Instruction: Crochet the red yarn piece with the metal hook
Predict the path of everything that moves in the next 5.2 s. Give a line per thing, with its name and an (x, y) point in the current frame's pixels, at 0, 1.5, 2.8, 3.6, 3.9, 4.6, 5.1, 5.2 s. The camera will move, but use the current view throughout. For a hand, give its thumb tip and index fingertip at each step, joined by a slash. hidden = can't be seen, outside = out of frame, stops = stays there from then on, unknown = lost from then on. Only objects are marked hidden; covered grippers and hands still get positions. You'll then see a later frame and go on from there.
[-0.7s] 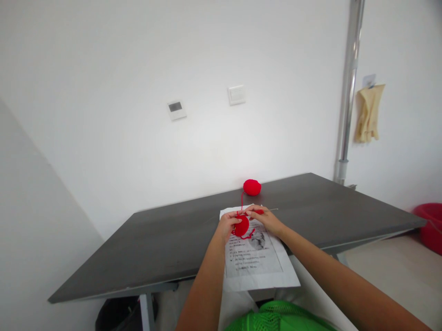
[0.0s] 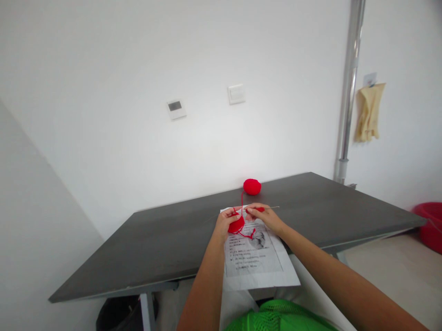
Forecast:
left hand: (242, 217)/(241, 208) (237, 219)/(242, 211) (248, 222)/(247, 219) (248, 222)/(247, 212) (246, 219)/(245, 211) stops

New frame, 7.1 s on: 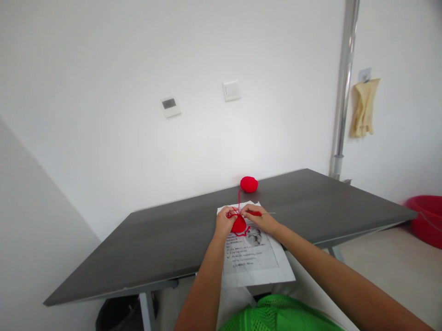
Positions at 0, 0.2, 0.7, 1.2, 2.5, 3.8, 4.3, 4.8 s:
metal crochet hook with red grip: (256, 213) (257, 212) (256, 211) (250, 219) (246, 220) (257, 206) stops
right hand: (243, 213)/(244, 217) (244, 212)/(244, 216) (243, 212)/(244, 216) (240, 216)/(240, 220) (239, 219)/(234, 216) (244, 204)/(247, 212) (248, 201)/(250, 213) (249, 202)/(251, 215)

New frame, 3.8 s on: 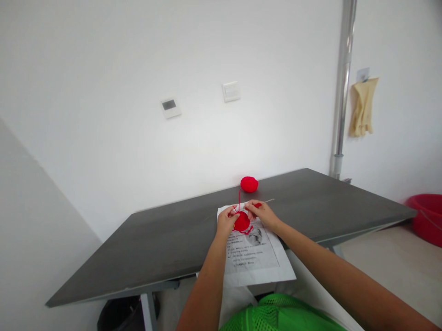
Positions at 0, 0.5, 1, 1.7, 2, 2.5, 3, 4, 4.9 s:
metal crochet hook with red grip: (258, 205) (259, 206) (259, 207) (260, 204) (256, 213) (250, 219) (259, 205) (262, 205) (256, 211)
right hand: (245, 204)/(247, 212) (248, 201)/(250, 213) (249, 202)/(252, 214) (251, 198)/(252, 211) (244, 211)/(247, 217) (240, 218)/(239, 218) (247, 201)/(250, 211) (250, 201)/(251, 210) (243, 212)/(245, 215)

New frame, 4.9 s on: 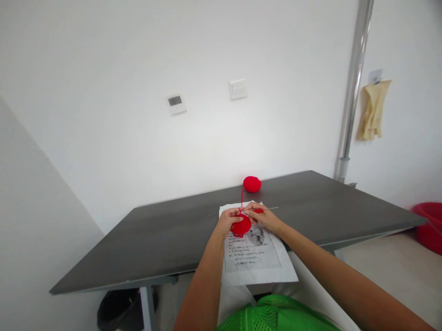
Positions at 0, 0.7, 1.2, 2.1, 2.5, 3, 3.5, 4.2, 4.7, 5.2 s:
red crochet piece: (241, 225) (241, 217) (243, 218) (241, 214) (240, 218) (238, 223) (236, 223) (236, 223) (238, 227) (240, 228)
metal crochet hook with red grip: (258, 211) (257, 212) (260, 208) (260, 211) (260, 209) (258, 211) (261, 204) stops
left hand: (245, 220)/(245, 209) (241, 211)/(241, 209) (244, 214)/(245, 213) (239, 212)/(240, 205) (240, 211)/(242, 206) (245, 215)/(243, 207) (244, 215)/(241, 206) (243, 218)/(246, 209) (246, 222)/(248, 214) (248, 223)/(249, 215)
right hand: (246, 211)/(247, 214) (246, 210)/(245, 212) (247, 206)/(248, 212) (247, 207)/(247, 209) (246, 207)/(247, 211) (244, 212)/(246, 213) (249, 205)/(250, 209) (253, 200)/(253, 207) stops

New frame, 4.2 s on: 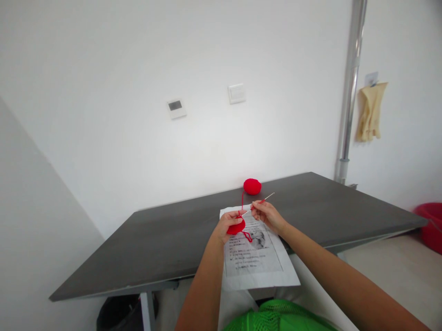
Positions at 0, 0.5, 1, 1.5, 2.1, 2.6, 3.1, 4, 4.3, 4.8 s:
red crochet piece: (236, 226) (239, 230) (241, 231) (242, 232) (241, 230) (241, 227) (241, 227) (246, 229) stops
left hand: (244, 221)/(246, 212) (247, 224)/(248, 216) (249, 226)/(249, 218) (250, 227)/(250, 220) (249, 224)/(248, 219) (248, 221)/(245, 219) (247, 220)/(245, 218) (249, 220)/(247, 223) (247, 221)/(239, 202) (252, 222)/(236, 203)

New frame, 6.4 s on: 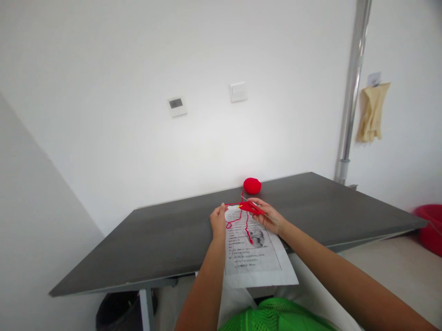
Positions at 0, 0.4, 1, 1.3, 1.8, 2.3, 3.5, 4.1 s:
red crochet piece: (249, 207) (254, 203) (243, 217) (245, 221) (244, 222) (243, 222) (237, 222) (237, 222)
metal crochet hook with red grip: (257, 208) (259, 206) (262, 208) (260, 207) (257, 212) (257, 210) (248, 217) (247, 218)
left hand: (223, 203)/(227, 207) (211, 212)/(207, 204) (227, 206)/(227, 202) (240, 213)/(239, 206) (238, 208)/(239, 207) (231, 219)/(232, 211) (231, 208)/(231, 203) (216, 206)/(213, 203)
right hand: (252, 208)/(250, 201) (258, 205)/(258, 198) (250, 209)/(249, 207) (247, 211)/(249, 214) (246, 216)/(245, 213) (246, 212)/(248, 208) (251, 209)/(245, 199) (256, 206)/(253, 204)

